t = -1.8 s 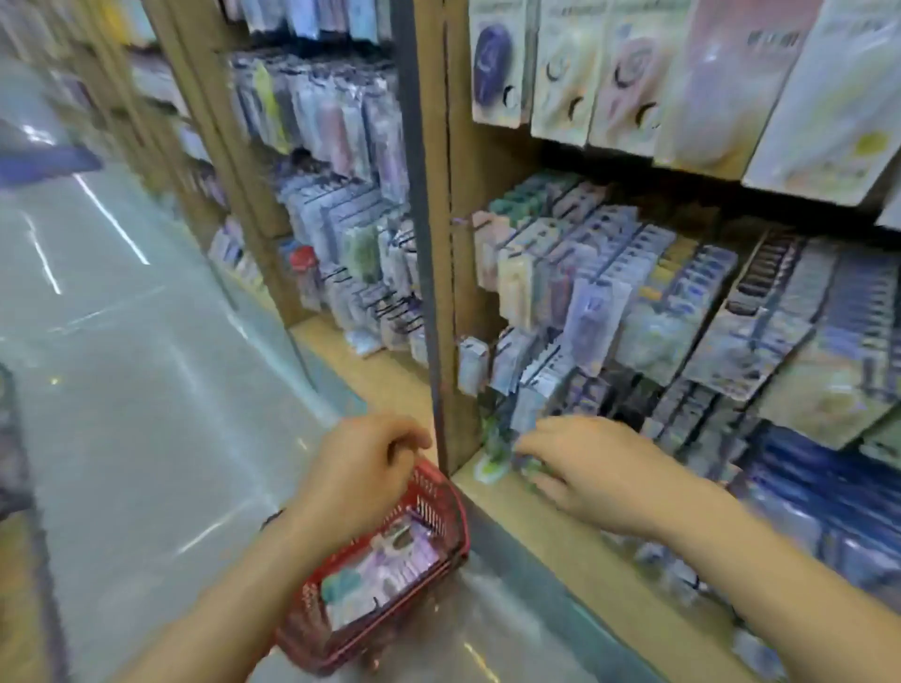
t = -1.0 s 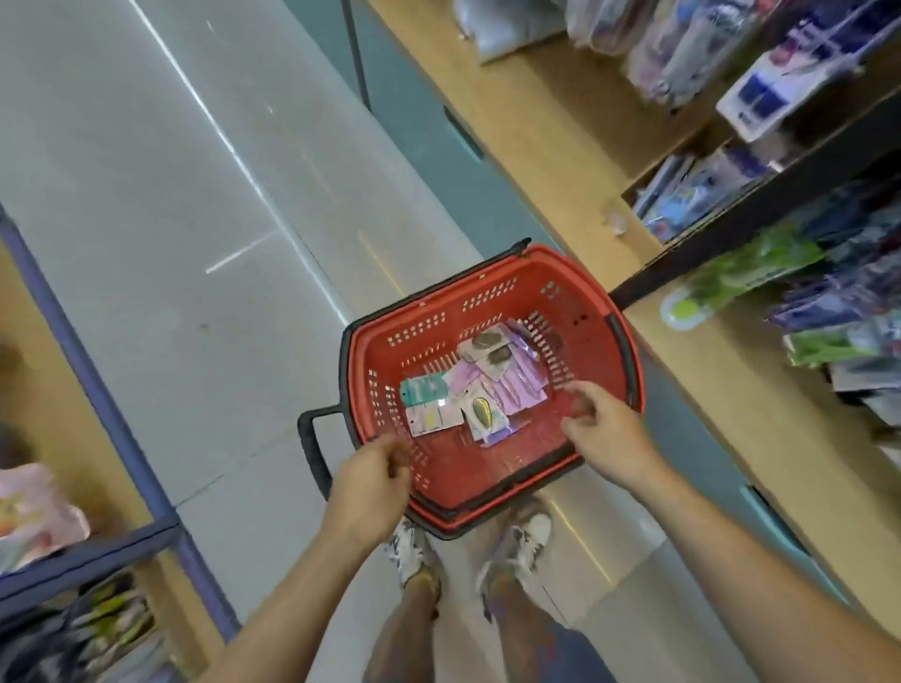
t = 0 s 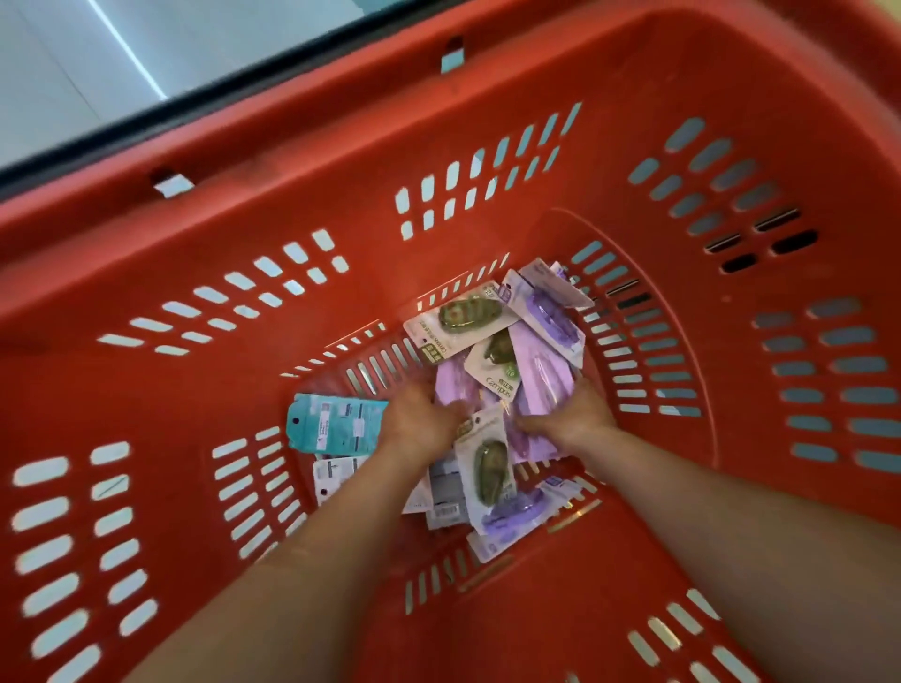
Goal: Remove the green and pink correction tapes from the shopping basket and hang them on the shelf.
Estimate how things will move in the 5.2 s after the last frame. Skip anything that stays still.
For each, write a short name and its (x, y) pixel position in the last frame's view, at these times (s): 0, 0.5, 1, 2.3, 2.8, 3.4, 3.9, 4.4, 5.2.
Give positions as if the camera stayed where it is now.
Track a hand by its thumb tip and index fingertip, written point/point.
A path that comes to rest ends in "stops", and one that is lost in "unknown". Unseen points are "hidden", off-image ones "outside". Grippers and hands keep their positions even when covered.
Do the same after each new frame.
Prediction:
green correction tape pack: (489, 469) (486, 473) (445, 527) hidden hidden hidden hidden hidden hidden
pink correction tape pack: (542, 380) (510, 398) (576, 390) hidden hidden hidden hidden hidden hidden
pink correction tape pack: (456, 384) (469, 377) (478, 387) hidden hidden hidden hidden hidden hidden
left hand: (461, 399)/(446, 401) (477, 434)/(489, 423) (405, 427)/(415, 461) unknown
right hand: (511, 422)/(567, 385) (477, 452)/(508, 406) (528, 445)/(535, 413) unknown

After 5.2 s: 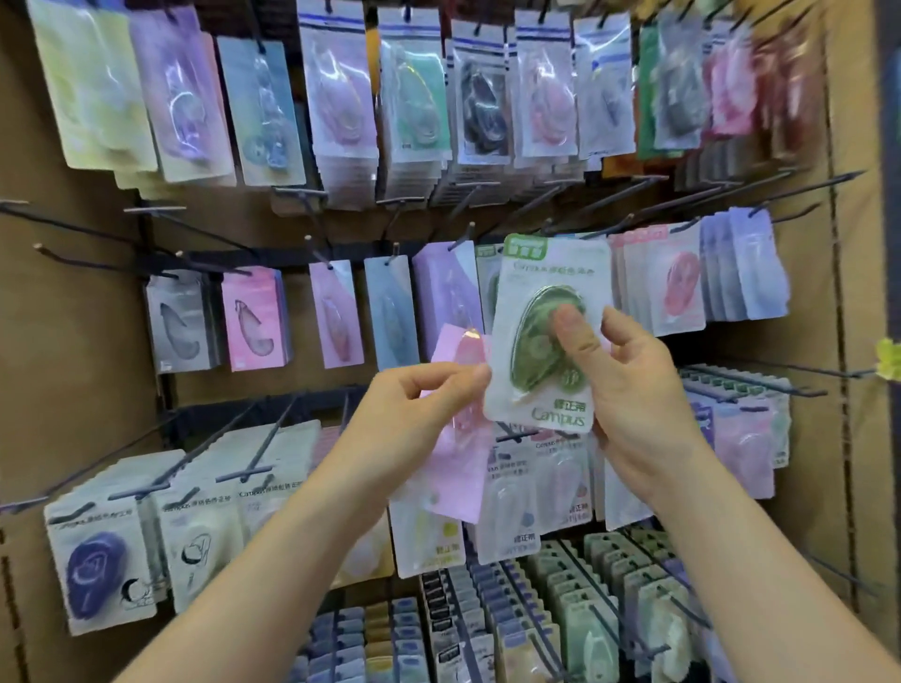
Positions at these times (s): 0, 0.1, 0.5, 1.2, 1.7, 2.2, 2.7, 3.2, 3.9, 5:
green correction tape pack: (546, 335) (535, 346) (559, 281) (556, 268) (519, 280) (501, 289) stops
pink correction tape pack: (586, 290) (578, 279) (602, 345) (583, 333) (599, 259) (623, 266) (563, 322) (517, 249) (341, 332) (316, 321)
pink correction tape pack: (455, 427) (478, 454) (523, 372) (509, 357) (465, 350) (465, 350) (501, 313) (478, 382) (383, 378) (339, 406)
left hand: (496, 368)/(504, 389) (515, 371)/(518, 412) (537, 300)/(543, 346) (537, 309)/(545, 319) (486, 313)/(506, 311) (480, 316)/(506, 309) (513, 318)/(455, 253) (477, 405)/(472, 375) (328, 285)/(326, 280) (325, 229)/(322, 243)
right hand: (557, 317)/(537, 313) (555, 314)/(532, 334) (597, 296)/(572, 311) (582, 275)/(566, 295) (535, 288)/(574, 268) (594, 292)/(590, 281) (519, 386)/(520, 373) (493, 294)/(497, 308) (335, 384)/(323, 397) (304, 341)/(293, 371)

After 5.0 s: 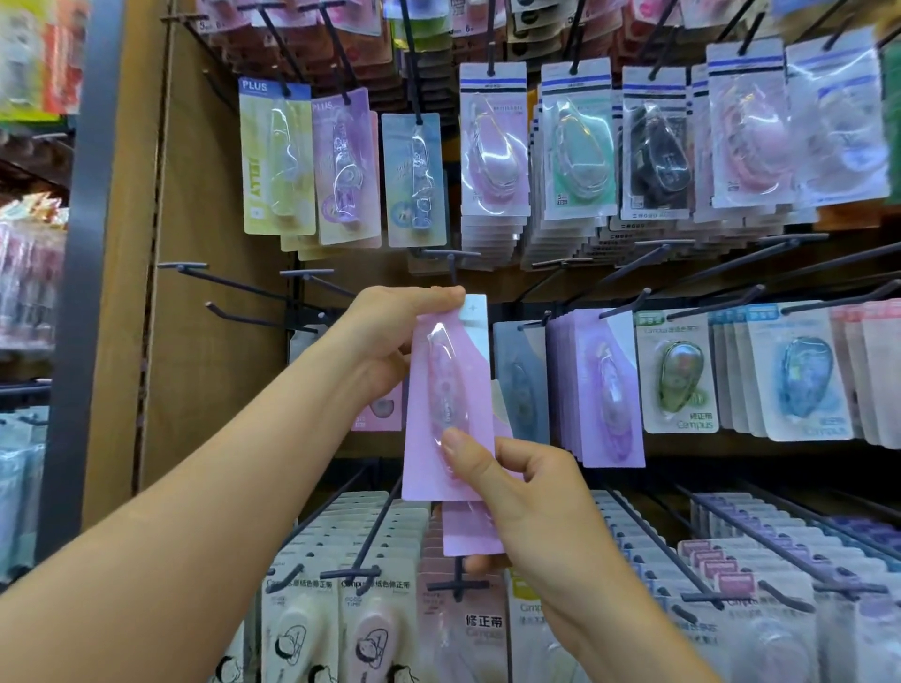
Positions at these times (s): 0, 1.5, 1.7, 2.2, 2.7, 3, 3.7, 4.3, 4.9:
pink correction tape pack: (448, 399) (460, 384) (460, 384) hidden hidden hidden hidden hidden hidden
pink correction tape pack: (473, 524) (524, 432) (500, 430) (464, 394) (462, 402) (464, 400) (459, 380) (471, 406) hidden
left hand: (467, 293)/(460, 308) (447, 337)/(463, 366) (464, 334)/(476, 350) (449, 294)/(453, 292) (438, 306)/(454, 304) (440, 364)/(445, 369) (449, 372)/(444, 388) (402, 468)/(430, 475) unknown
right hand: (439, 433)/(420, 465) (532, 446)/(514, 454) (510, 446)/(489, 452) (492, 451)/(480, 479) (481, 466)/(480, 489) (493, 464)/(490, 468) (537, 503)/(516, 511) outside unknown

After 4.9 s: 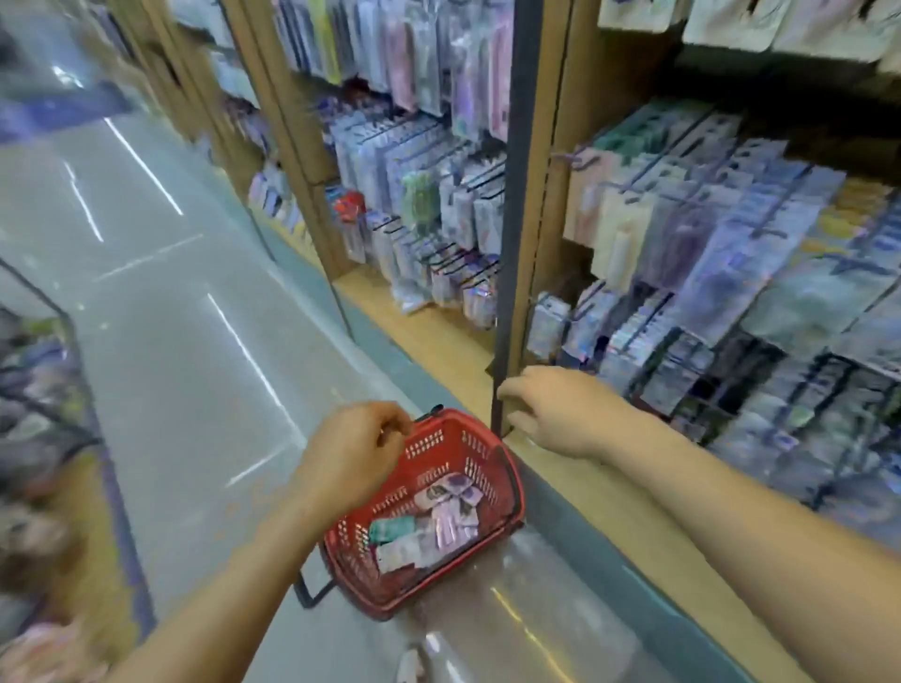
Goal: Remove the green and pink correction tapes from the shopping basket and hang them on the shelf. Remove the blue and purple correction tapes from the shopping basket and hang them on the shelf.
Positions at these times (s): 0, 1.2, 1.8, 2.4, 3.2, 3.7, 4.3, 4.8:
purple correction tape pack: hidden (447, 483) (447, 487) (455, 516) (456, 454) (412, 419) (518, 506) outside
purple correction tape pack: (400, 552) (400, 552) (400, 552) (400, 552) (432, 457) (400, 418) (451, 456) outside
teal blue correction tape box: (391, 530) (391, 530) (399, 529) (439, 533) (376, 468) (367, 428) (400, 460) outside
grey correction tape box: hidden (420, 538) (420, 538) (427, 528) (399, 471) (382, 461) (410, 515) outside
left hand: (389, 433)/(411, 431) (398, 547)/(395, 516) (394, 535)/(400, 518) (442, 540)/(432, 529) (383, 457)/(388, 463) (379, 415)/(385, 416) (428, 485)/(426, 443) outside
right hand: (507, 407)/(494, 389) (448, 509)/(437, 483) (454, 493)/(442, 475) (457, 532)/(450, 509) (443, 466)/(453, 445) (407, 407)/(415, 410) (483, 516)/(552, 484) outside

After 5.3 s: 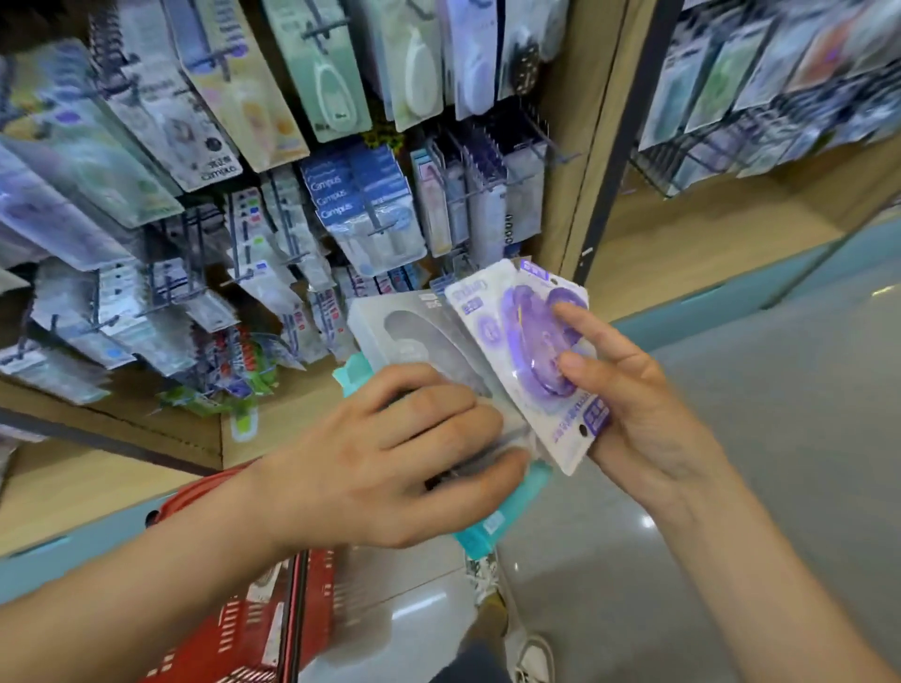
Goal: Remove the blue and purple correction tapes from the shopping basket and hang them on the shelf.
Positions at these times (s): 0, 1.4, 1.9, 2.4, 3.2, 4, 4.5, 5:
purple correction tape pack: (563, 299) outside outside hidden hidden hidden hidden hidden
purple correction tape pack: (532, 359) outside hidden hidden hidden hidden hidden hidden
teal blue correction tape box: (486, 518) outside outside hidden hidden hidden hidden hidden
grey correction tape box: (422, 352) outside outside outside hidden hidden hidden hidden
left hand: (481, 439)/(511, 433) outside outside unknown
right hand: (572, 384)/(549, 314) outside outside unknown

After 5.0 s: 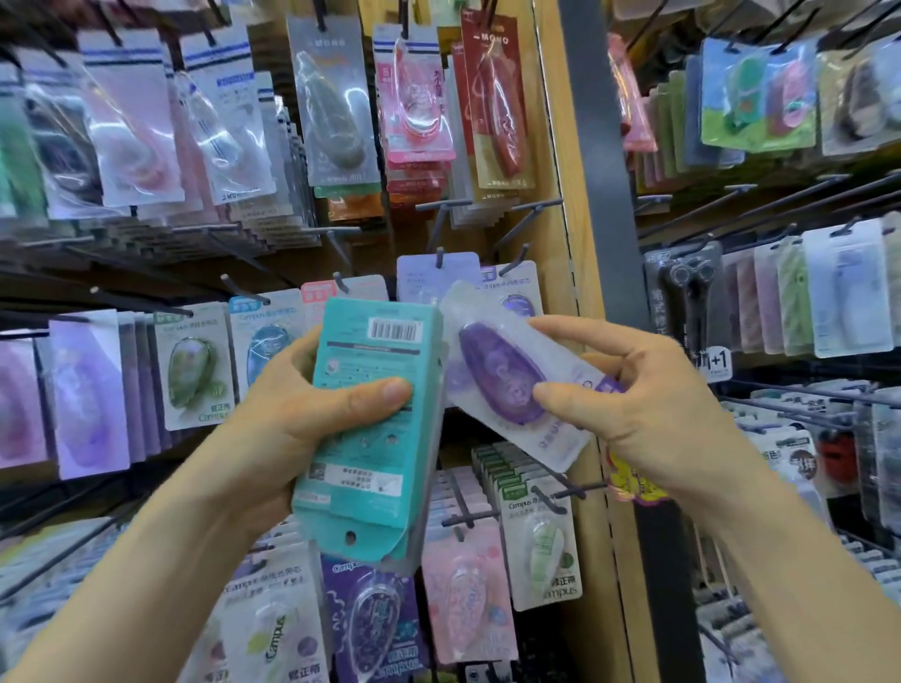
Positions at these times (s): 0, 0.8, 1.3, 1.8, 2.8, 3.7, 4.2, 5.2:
purple correction tape pack: (510, 375) (525, 329) (550, 334) (530, 314) (519, 324) (542, 308) stops
teal blue correction tape box: (369, 427) (477, 456) (467, 436) (432, 401) (420, 397) (445, 303) (545, 415) (470, 533)
grey correction tape box: (420, 521) (491, 493) (526, 479) (452, 509) (438, 514) (551, 432) (619, 357) (528, 404)
left hand: (418, 419)/(407, 351) (534, 457)/(511, 375) (521, 408)/(488, 359) (470, 364)/(457, 327) (453, 362)/(449, 332) (465, 286)/(414, 257) (442, 436)/(510, 440) (431, 379)/(418, 406)
right hand: (531, 394)/(521, 327) (517, 306)/(553, 268) (507, 433)/(525, 284) (495, 364)/(534, 243) (518, 365)/(505, 306) (545, 431)/(526, 416) (574, 420)/(535, 397) (488, 574)/(461, 453)

